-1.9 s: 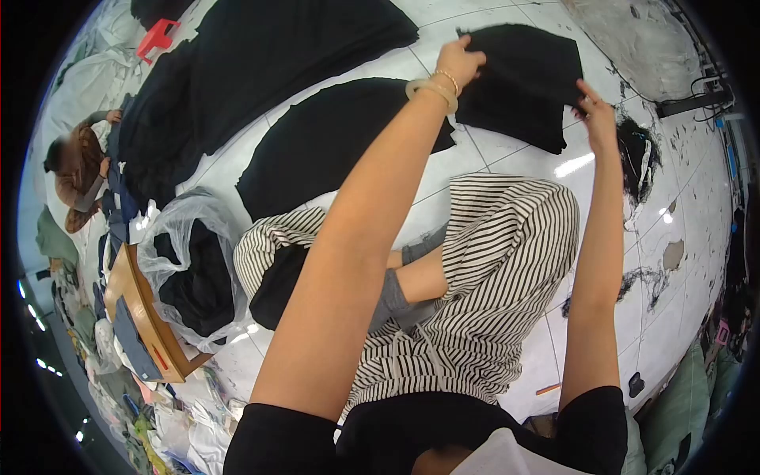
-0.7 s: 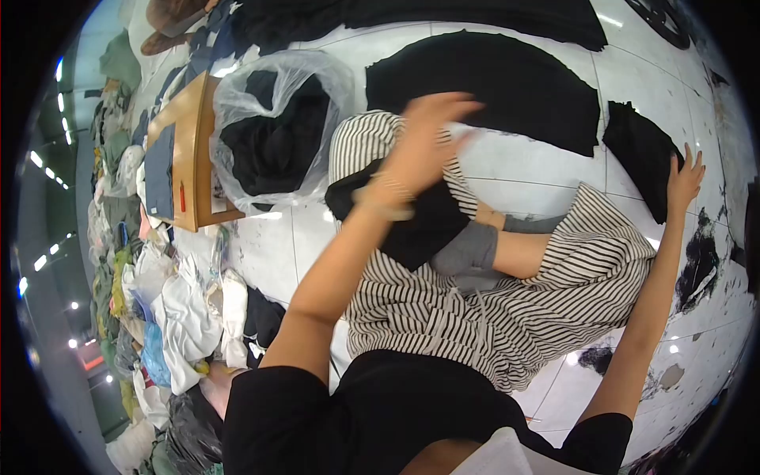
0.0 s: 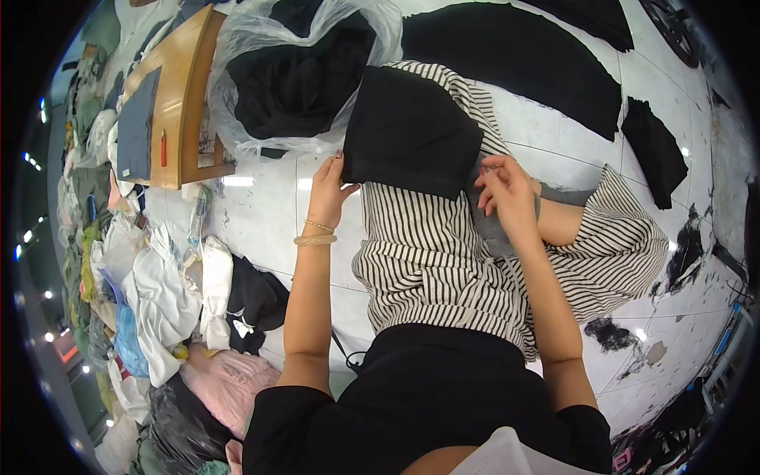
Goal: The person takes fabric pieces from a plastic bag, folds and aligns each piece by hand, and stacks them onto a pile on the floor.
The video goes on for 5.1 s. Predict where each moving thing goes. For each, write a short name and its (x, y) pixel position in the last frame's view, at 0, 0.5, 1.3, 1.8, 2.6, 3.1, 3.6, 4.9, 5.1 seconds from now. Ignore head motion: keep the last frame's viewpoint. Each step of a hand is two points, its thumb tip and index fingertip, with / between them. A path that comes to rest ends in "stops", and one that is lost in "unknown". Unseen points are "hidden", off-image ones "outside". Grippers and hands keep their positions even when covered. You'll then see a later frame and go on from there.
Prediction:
black fabric piece: (411, 131) (398, 122) (417, 108) (419, 122) (438, 85) (422, 75) (431, 44) (437, 171) (438, 171)
left hand: (339, 156)/(352, 159) (351, 163)/(332, 130) (335, 165)/(360, 144) (432, 185)/(440, 155) (353, 120)/(360, 109) (317, 78)/(332, 58) (323, 65)/(338, 38) (416, 194)/(374, 154) (415, 194)/(373, 154)
right hand: (481, 176)/(483, 167) (436, 176)/(431, 148) (503, 158)/(481, 131) (478, 169)/(473, 133) (523, 49)/(499, 30) (516, 69)/(518, 61) (537, 34)/(525, 10) (427, 112)/(431, 105) (442, 99)/(448, 95)

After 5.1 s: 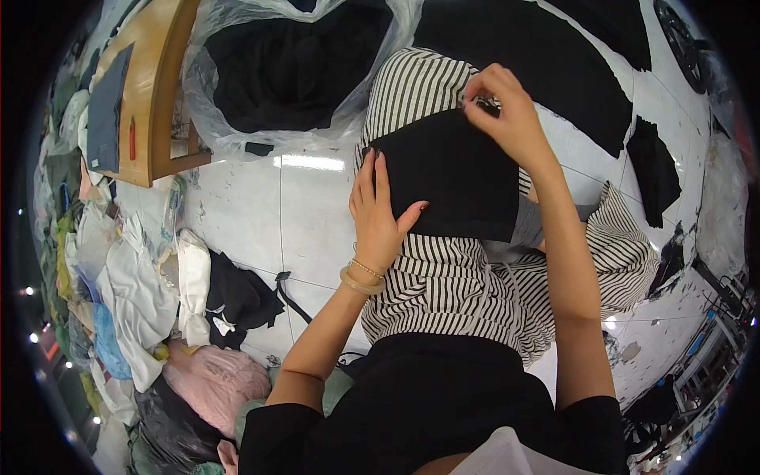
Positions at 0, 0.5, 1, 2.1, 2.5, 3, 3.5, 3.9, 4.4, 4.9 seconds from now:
black fabric piece: (449, 178) (450, 176) (447, 175) (452, 197) (449, 199) (465, 196) (455, 197) (450, 193) (451, 193) (442, 168)
right hand: (469, 104)/(476, 101) (460, 114)/(467, 108) (454, 111)/(457, 101) (549, 180)/(549, 178) (554, 176)/(549, 170) (375, 208)/(378, 201) (544, 178)/(539, 178) (554, 177)/(550, 183) (537, 191)/(540, 154) (545, 168)/(535, 174)

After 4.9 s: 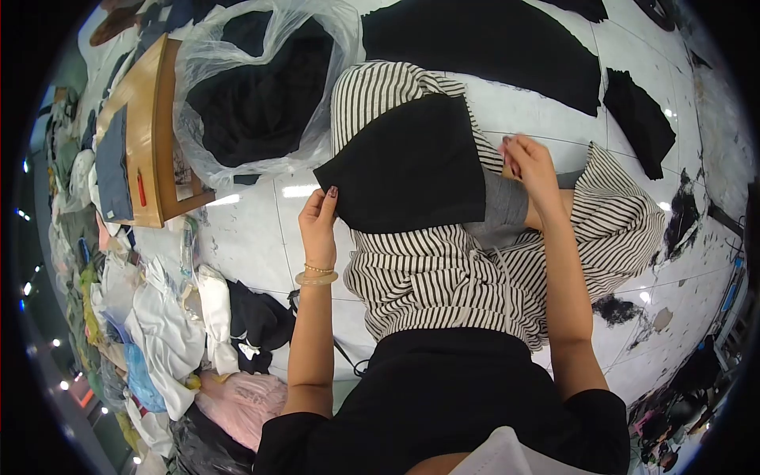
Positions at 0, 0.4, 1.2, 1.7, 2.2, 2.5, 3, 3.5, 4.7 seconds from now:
black fabric piece: (410, 166) (405, 166) (656, 121) (642, 125) (640, 119) stops
black fabric piece: hidden hidden hidden hidden hidden hidden hidden (308, 140) (412, 186)
left hand: (332, 191)/(340, 190) (343, 209)/(345, 202) (638, 78)/(628, 62) (622, 103)/(620, 77) (638, 114)/(636, 88) (476, 39)/(482, 17) (256, 95)/(249, 90) (271, 104)/(298, 85) (350, 245)/(358, 240)
right hand: (510, 142)/(501, 150) (479, 193)/(491, 195) (684, 156)/(684, 130) (654, 167)/(656, 154) (647, 137)/(652, 133) (658, 153)/(662, 149) (656, 148)/(658, 140) (503, 155)/(505, 111) (491, 237)/(486, 225)

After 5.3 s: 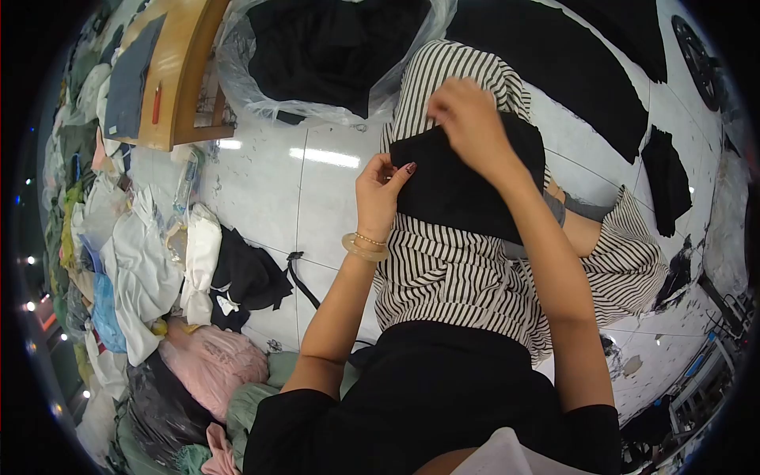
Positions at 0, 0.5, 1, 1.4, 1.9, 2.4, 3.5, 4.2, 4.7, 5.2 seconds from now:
black fabric piece: (463, 184) (472, 175) (481, 172) (478, 186) (482, 182) (481, 185) (479, 186) (488, 186) (488, 182) (481, 181)
left hand: (413, 167)/(403, 163) (409, 159)/(406, 160) (392, 151)/(393, 146) (381, 172)/(386, 177) (396, 168)/(407, 154) (457, 170)/(467, 149) stops
right hand: (436, 117)/(437, 113) (534, 67)/(523, 75) (564, 143)/(565, 145) (569, 174)/(567, 168) (551, 174)/(552, 165) (518, 173)/(521, 171) (499, 184)/(506, 178) (552, 179)/(555, 177) (486, 226)/(493, 216) (490, 185)/(494, 178)

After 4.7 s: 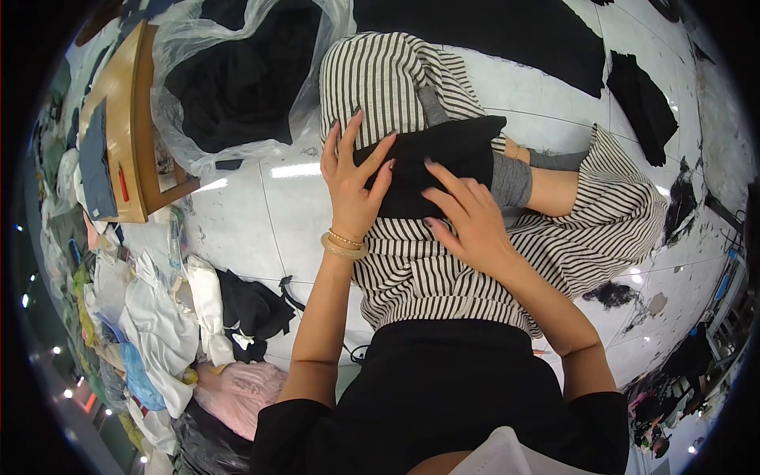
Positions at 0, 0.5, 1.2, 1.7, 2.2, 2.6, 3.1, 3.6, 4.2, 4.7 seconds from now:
black fabric piece: (425, 169) (420, 169) (426, 167) (434, 169) (436, 169) (414, 175) (410, 166) (403, 161) (403, 166) (407, 167)
left hand: (387, 165)/(393, 139) (389, 165)/(393, 140) (386, 165)/(394, 139) (390, 165)/(394, 141) (386, 163)/(392, 138) (270, 184)/(262, 165) (302, 166)/(322, 163) (306, 164)/(323, 154) (320, 184)/(324, 185) (339, 183)/(344, 178)
right hand: (434, 215)/(438, 203) (431, 170)/(432, 162) (426, 171)/(428, 166) (508, 123)/(505, 139) (519, 121)/(514, 130) (504, 142)/(489, 101) (505, 107)/(499, 110) (362, 197)/(352, 193) (369, 180)/(363, 170) (363, 178)/(363, 172)

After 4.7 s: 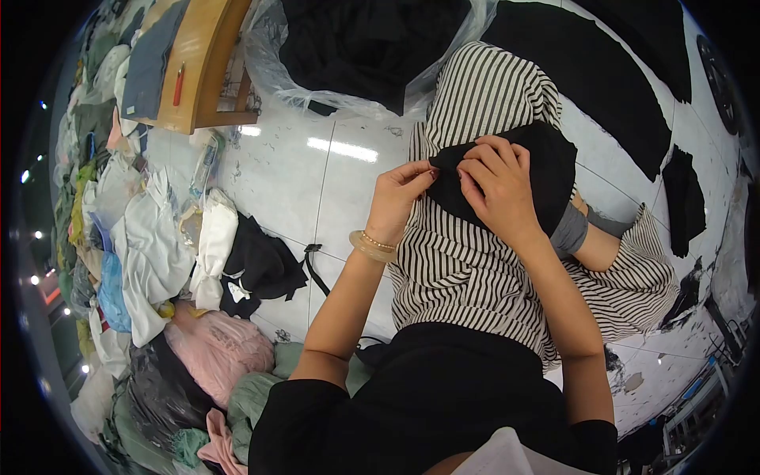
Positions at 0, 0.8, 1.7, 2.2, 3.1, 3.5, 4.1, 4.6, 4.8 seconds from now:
black fabric piece: (505, 182) (512, 181) (513, 181) (513, 181) (493, 177) (506, 175) (650, 203) (688, 205) (687, 204)
left hand: (433, 171)/(437, 168) (436, 174)/(438, 171) (440, 175)/(438, 171) (443, 174)/(440, 170) (366, 142)/(359, 110) (433, 169)/(428, 170) (633, 155)/(630, 141) (683, 174)/(686, 160) (681, 175)/(685, 159)
right hand: (463, 176)/(467, 170) (454, 170)/(453, 163) (458, 166)/(459, 161) (464, 165)/(465, 160) (558, 138)/(559, 127) (558, 220)/(566, 235) (662, 231)/(664, 204) (689, 241)/(693, 236) (687, 239)/(689, 235)

